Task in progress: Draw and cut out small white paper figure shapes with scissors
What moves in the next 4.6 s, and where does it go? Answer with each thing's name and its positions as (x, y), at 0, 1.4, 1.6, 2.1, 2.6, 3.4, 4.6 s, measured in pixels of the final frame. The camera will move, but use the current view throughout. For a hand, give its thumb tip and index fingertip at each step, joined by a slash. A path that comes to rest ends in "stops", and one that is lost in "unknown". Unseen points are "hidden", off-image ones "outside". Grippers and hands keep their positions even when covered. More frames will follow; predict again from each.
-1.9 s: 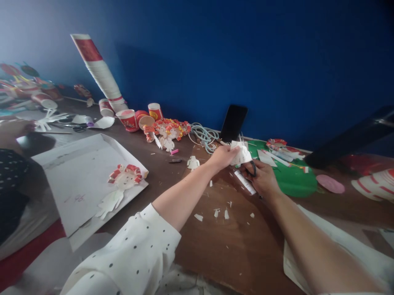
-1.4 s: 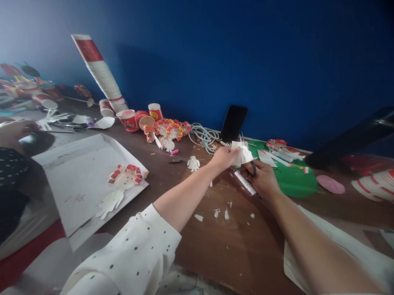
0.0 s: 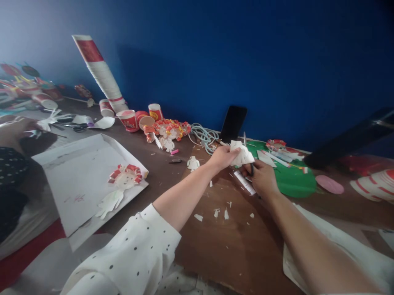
small white paper piece with drawn figure: (242, 153) (246, 145) (238, 142) (227, 133) (231, 133) stops
black-handled scissors: (249, 161) (263, 154) (258, 154) (241, 156) stops
left hand: (240, 149)/(238, 155) (251, 152)/(244, 154) (244, 150)/(238, 153) (232, 141)/(229, 144) (236, 142)/(232, 143) stops
right hand: (241, 163)/(243, 168) (251, 154)/(255, 150) (248, 155)/(250, 150) (238, 161)/(234, 156) stops

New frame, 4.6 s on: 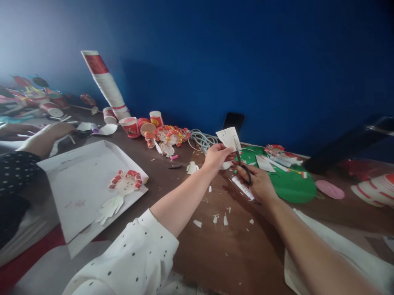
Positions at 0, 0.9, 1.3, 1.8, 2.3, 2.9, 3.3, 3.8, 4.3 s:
left hand: (234, 148)/(231, 149) (236, 150)/(232, 151) (235, 150)/(232, 152) (236, 150)/(235, 151) (238, 149)/(235, 153) (238, 153)/(234, 156) (238, 152)/(235, 156) (236, 150)/(235, 152) (240, 151)/(237, 152)

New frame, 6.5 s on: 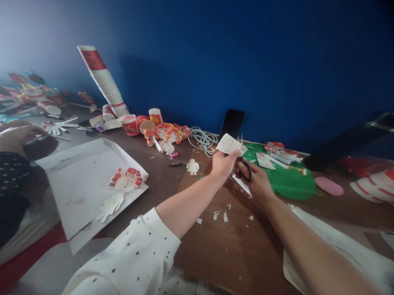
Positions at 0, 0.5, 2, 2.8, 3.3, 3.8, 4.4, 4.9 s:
right hand: (238, 163)/(234, 164) (238, 163)/(236, 169) stops

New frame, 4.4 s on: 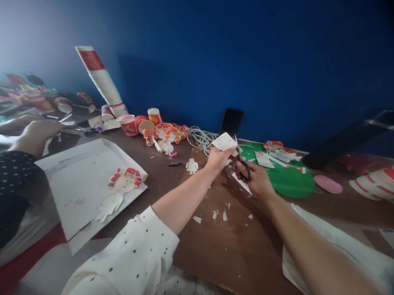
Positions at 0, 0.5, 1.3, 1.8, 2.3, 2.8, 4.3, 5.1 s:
right hand: (236, 162)/(236, 171) (236, 162)/(235, 169) (235, 163)/(231, 167) (236, 163)/(234, 171) (236, 163)/(234, 170) (235, 164)/(231, 163) (236, 163)/(232, 167) (237, 163)/(233, 167)

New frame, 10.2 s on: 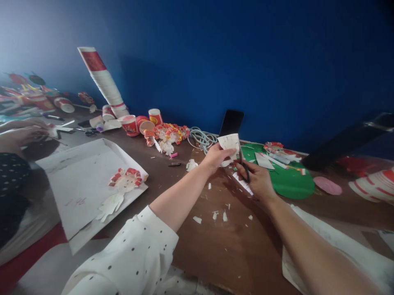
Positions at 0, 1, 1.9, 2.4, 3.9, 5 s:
small white paper piece with drawn figure: (230, 146) (229, 146) (228, 147) (228, 147) (223, 144) (236, 153)
black-handled scissors: (241, 162) (241, 162) (239, 164) (239, 164) (238, 163) (255, 157)
left hand: (236, 149)/(234, 145) (236, 149)/(234, 146) (235, 148)/(234, 149) (235, 148)/(235, 149) (231, 143)/(229, 144) (243, 155)/(241, 154)
right hand: (236, 164)/(233, 161) (235, 164)/(232, 161) (233, 165)/(230, 165) (233, 165)/(231, 169) (232, 166)/(229, 164) (242, 161)/(246, 154)

